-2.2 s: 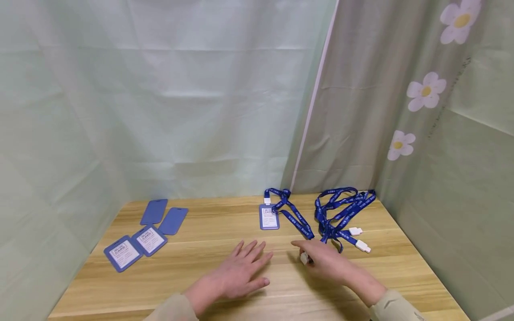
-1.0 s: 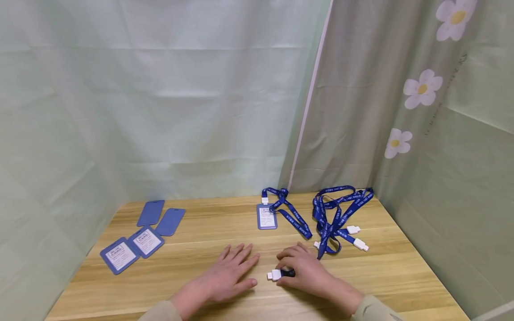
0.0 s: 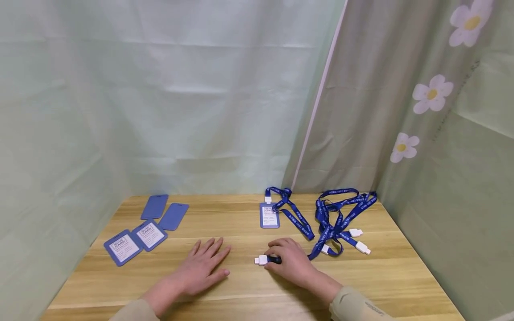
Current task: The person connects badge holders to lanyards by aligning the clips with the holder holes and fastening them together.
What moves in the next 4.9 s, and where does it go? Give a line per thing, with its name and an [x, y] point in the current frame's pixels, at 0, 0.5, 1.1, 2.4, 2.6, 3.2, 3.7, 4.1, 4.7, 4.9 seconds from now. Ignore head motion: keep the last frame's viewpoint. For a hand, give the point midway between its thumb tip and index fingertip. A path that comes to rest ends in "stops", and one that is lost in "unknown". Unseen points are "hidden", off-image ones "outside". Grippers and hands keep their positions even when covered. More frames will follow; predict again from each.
blue lanyard with white clip: [318, 246] [312, 246] [310, 248] [316, 244] [318, 242] [323, 244] [330, 247] stops
blue badge holder: [173, 217] [173, 217] [178, 212] [213, 235] [215, 239] [221, 251] [226, 254] stops
left hand: [220, 259] [199, 251] [177, 224] [208, 252] [208, 258] [211, 271] [214, 272] [213, 262] stops
right hand: [255, 262] [249, 259] [248, 257] [263, 262] [268, 263] [271, 269] [278, 269] [267, 267] unknown

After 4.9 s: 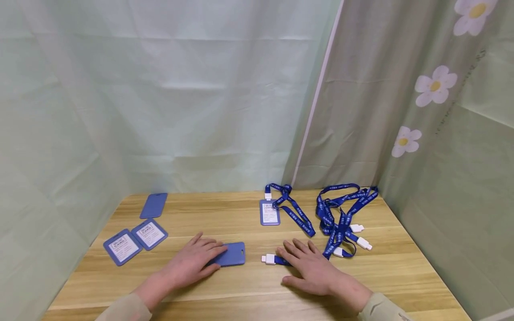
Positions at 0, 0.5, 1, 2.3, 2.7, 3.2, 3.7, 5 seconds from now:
blue badge holder: [227, 255] [224, 241] [226, 246] [227, 258] [233, 261] [237, 261] hidden hidden
left hand: [214, 257] [208, 239] [213, 242] [213, 259] [220, 261] [224, 261] unknown

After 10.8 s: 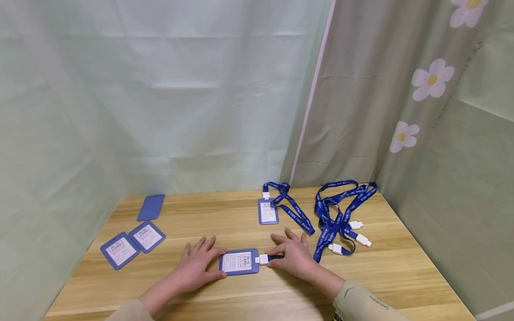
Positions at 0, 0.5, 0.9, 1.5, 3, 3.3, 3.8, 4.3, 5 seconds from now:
blue lanyard with white clip: [320, 249] [318, 244] [272, 260] [275, 251] [267, 250] [272, 251] [268, 250] [254, 242] [253, 223]
blue badge holder: [239, 261] [230, 262] [214, 261] [202, 257] [205, 247] [204, 246] [207, 242] [211, 235] [212, 229]
left hand: [218, 263] [208, 264] [193, 264] [180, 264] [188, 266] [185, 274] [191, 269] [203, 259] [206, 251]
right hand: [259, 261] [265, 263] [267, 263] [281, 255] [275, 264] [287, 275] [279, 275] [261, 266] [268, 258]

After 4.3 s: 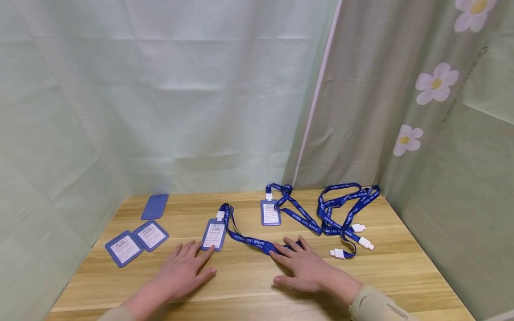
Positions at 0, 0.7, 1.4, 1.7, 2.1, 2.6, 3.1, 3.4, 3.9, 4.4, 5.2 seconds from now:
blue lanyard with white clip: [256, 243] [255, 223] [249, 223] [248, 224] [252, 218] [256, 221] [263, 229] [263, 227] stops
blue badge holder: [214, 235] [215, 228] [222, 221] [223, 220] [227, 216] [237, 214] stops
left hand: [205, 259] [209, 251] [218, 241] [219, 239] [222, 235] [233, 233] [230, 237] [229, 237] [229, 238] [231, 236] [255, 248]
right hand: [263, 266] [270, 259] [254, 255] [258, 250] [259, 246] [263, 246] [279, 252] [285, 241] [286, 226] [288, 229] [316, 226]

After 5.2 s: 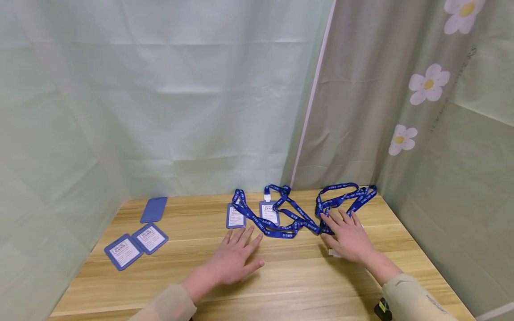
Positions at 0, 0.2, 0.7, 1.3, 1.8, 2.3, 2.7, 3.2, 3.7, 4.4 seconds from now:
blue lanyard with white clip: [353, 208] [353, 208] [353, 208] [353, 208] [351, 211] [351, 212] [358, 215] [392, 227] [374, 274] [366, 275]
left hand: [254, 249] [263, 255] unknown
right hand: [314, 225] [326, 224] [345, 227] [332, 249] [328, 251] [325, 234] [353, 189] [379, 156] [314, 227] [282, 258]

